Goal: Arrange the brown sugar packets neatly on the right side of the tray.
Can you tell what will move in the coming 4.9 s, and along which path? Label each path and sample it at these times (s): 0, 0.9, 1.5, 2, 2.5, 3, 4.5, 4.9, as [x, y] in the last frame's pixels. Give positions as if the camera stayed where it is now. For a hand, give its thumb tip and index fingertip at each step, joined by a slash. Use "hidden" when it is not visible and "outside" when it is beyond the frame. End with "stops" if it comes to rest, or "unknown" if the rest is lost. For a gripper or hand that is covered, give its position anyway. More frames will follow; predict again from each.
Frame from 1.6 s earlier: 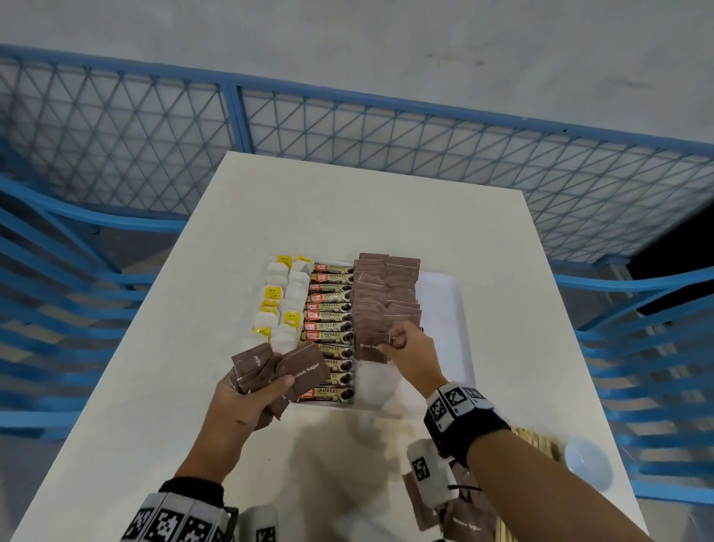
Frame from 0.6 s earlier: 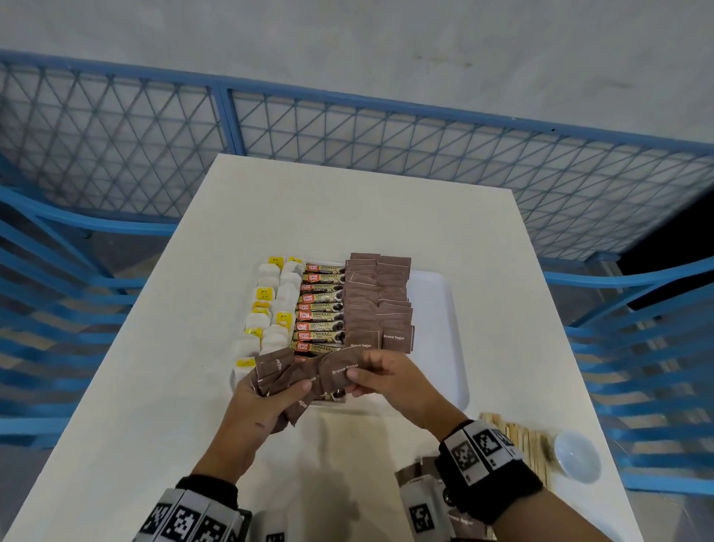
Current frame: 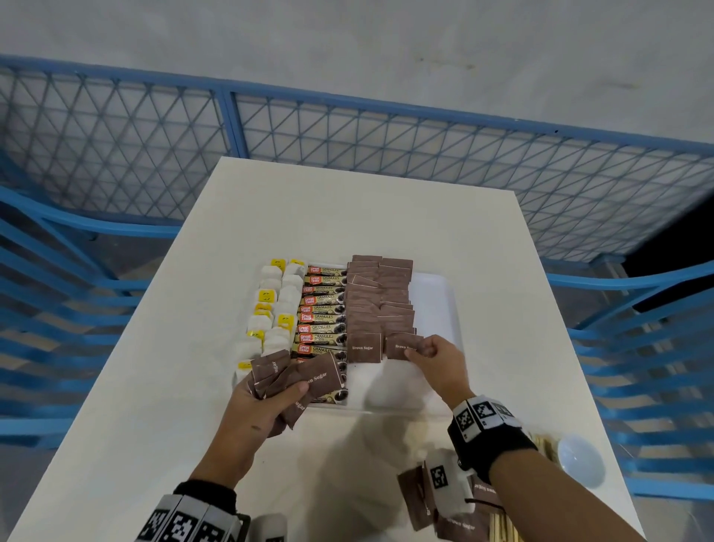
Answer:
first bunch of brown sugar packets: [284, 380] [290, 383] [285, 391] [287, 391] [289, 395] [282, 398] [289, 395] [289, 396]
brown sugar packet: [320, 375] [330, 376] [403, 351] [398, 350] [397, 351] [397, 351] [397, 351] hidden
brown sugar packet: hidden hidden hidden hidden [318, 387] [323, 379] [362, 357] [362, 357]
brown sugar packet: hidden hidden hidden hidden hidden hidden [319, 381] [389, 357]
left hand: [305, 385]/[303, 368] [321, 389]/[314, 370] [314, 388]/[304, 379] [312, 384]/[309, 378] [322, 372]/[317, 387] [311, 395]/[306, 387] [314, 382]/[319, 385] [305, 395]/[314, 396]
right hand: [408, 352]/[421, 354] [337, 386]/[335, 383] [409, 363]/[419, 362] [405, 355]/[422, 346] [310, 402]/[323, 397] [333, 394]/[333, 381] [320, 394]/[328, 390] [391, 369]/[387, 356]

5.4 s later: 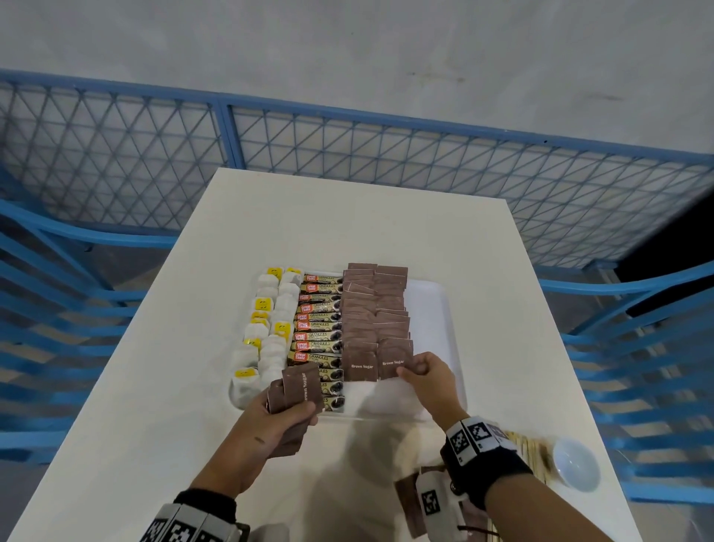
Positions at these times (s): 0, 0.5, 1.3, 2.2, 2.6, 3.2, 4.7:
first bunch of brown sugar packets: [292, 405] [297, 408] [279, 412] [278, 411] [290, 410] [299, 409] [308, 409]
brown sugar packet: [302, 386] [317, 388] [323, 398] [360, 373] stops
brown sugar packet: hidden hidden hidden hidden [306, 397] [329, 391] [396, 365]
left hand: [314, 405]/[318, 404] [328, 401]/[327, 398] [303, 402]/[308, 393] [292, 403]/[295, 382] [324, 405]/[311, 386] [324, 383]/[330, 392] [330, 411]/[325, 391]
right hand: [399, 369]/[410, 368] [371, 365]/[378, 372] [336, 399]/[337, 396] [364, 379]/[377, 380] [348, 368]/[348, 390] [340, 402]/[338, 396] [372, 372]/[379, 365]

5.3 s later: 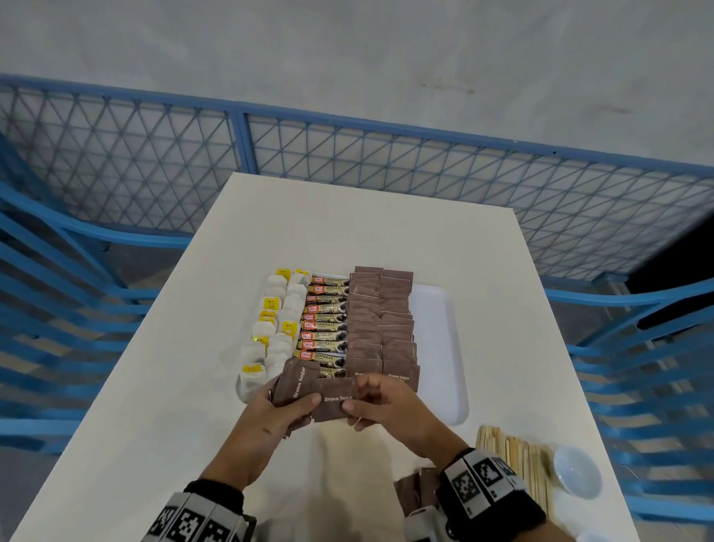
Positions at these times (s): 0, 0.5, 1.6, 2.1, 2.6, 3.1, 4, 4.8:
first bunch of brown sugar packets: [296, 388] [285, 391] [308, 403] [318, 405] [333, 409] [334, 410] [370, 388] [363, 395]
second bunch of brown sugar packets: [416, 492] [416, 492] [416, 492] [416, 492] [416, 492] [416, 492] [416, 492] [441, 513]
brown sugar packet: [332, 399] [365, 383] [372, 375] [372, 375] [372, 375] [372, 375] hidden hidden
brown sugar packet: hidden hidden [362, 389] [400, 379] [404, 370] hidden hidden hidden
brown sugar packet: hidden hidden hidden hidden [353, 400] [404, 386] [400, 391] [403, 392]
left hand: [321, 398]/[319, 378] [292, 384]/[303, 376] [323, 393]/[332, 395] [326, 400]/[336, 382] [349, 399]/[348, 389] [336, 399]/[350, 386] [373, 389]/[375, 369] [415, 494]/[415, 481]
right hand: [345, 404]/[348, 398] [371, 391]/[379, 392] [373, 396]/[379, 391] [406, 385]/[414, 386] [360, 384]/[363, 392] [406, 390]/[397, 377] [401, 385]/[408, 371] [442, 468]/[442, 454]

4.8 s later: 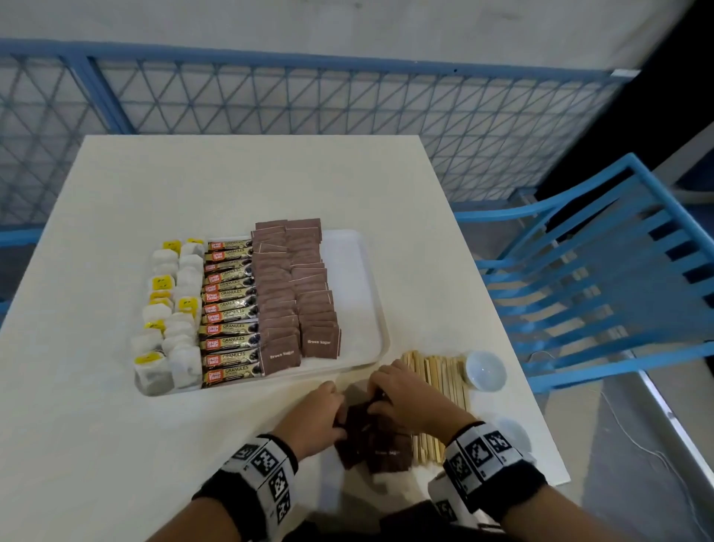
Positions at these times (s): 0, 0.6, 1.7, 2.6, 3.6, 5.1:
second bunch of brown sugar packets: [374, 440] [365, 422] [365, 426] [335, 400] [240, 376] [196, 372]
left hand: [347, 431]/[345, 420] [302, 410]/[294, 415] [293, 377]/[305, 339] [219, 391]/[238, 349] [223, 331]/[242, 323] [229, 364]/[206, 334]
right hand: [367, 402]/[367, 389] [349, 374]/[344, 369] [372, 443]/[360, 400] [339, 408]/[328, 370] [237, 350]/[246, 330] [296, 322]/[299, 314]

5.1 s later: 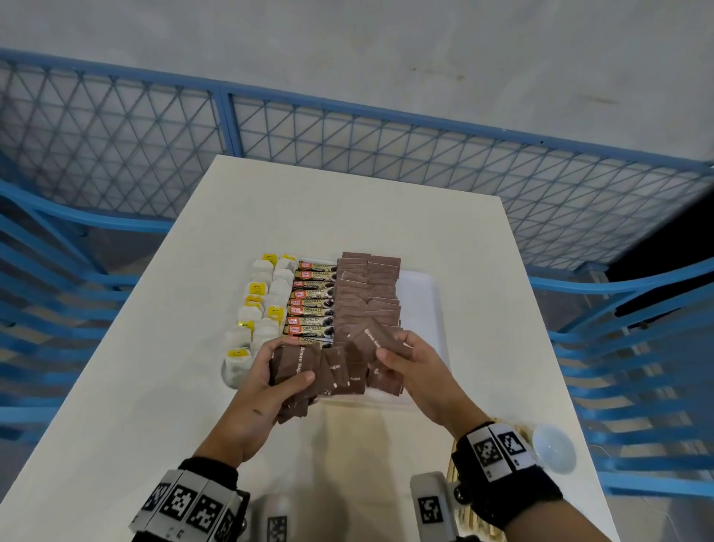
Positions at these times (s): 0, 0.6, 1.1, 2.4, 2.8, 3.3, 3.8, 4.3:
second bunch of brown sugar packets: [301, 377] [278, 369] [280, 371] [282, 378] [294, 377] [314, 398] [297, 392] [295, 390]
brown sugar packet: [376, 341] [350, 382] stops
brown sugar packet: hidden hidden hidden hidden hidden [324, 384] [396, 355] [385, 384]
left hand: [320, 376]/[305, 344] [284, 370]/[274, 339] [287, 372]/[277, 341] [291, 379]/[285, 347] [310, 380]/[298, 346] [339, 413]/[330, 363] [311, 393]/[310, 359] [306, 386]/[308, 357]
right hand: [378, 351]/[382, 345] [358, 384]/[361, 370] [346, 387]/[354, 362] [399, 384]/[404, 378] [391, 382]/[402, 363] [322, 391]/[333, 387] [393, 360]/[390, 364] [383, 389]/[388, 370]

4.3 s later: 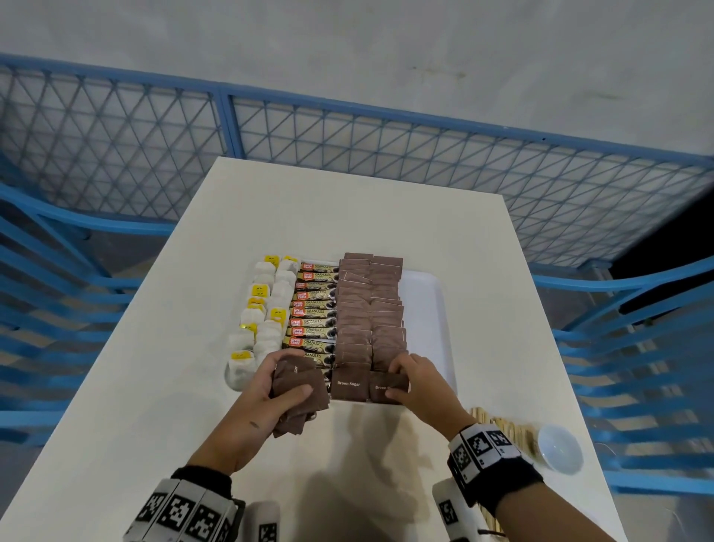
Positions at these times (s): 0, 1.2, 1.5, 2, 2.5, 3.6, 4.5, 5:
second bunch of brown sugar packets: [299, 392] [296, 392] [297, 394] [306, 399] [279, 389] [283, 398] [294, 392] [297, 390]
brown sugar packet: hidden hidden hidden [323, 388] [363, 366] hidden hidden hidden
brown sugar packet: hidden hidden hidden hidden hidden [325, 380] [346, 383] [349, 383]
left hand: [310, 389]/[311, 359] [306, 395]/[307, 357] [307, 394]/[307, 360] [328, 397]/[319, 369] [287, 379]/[293, 363] [296, 366]/[298, 363] [301, 389]/[300, 355] [306, 385]/[298, 354]
right hand: [386, 390]/[392, 371] [393, 381]/[396, 373] [387, 389]/[394, 378] [328, 391]/[329, 387] [365, 369]/[367, 353] [336, 379]/[336, 373] [348, 381]/[361, 370] [348, 368]/[353, 363]

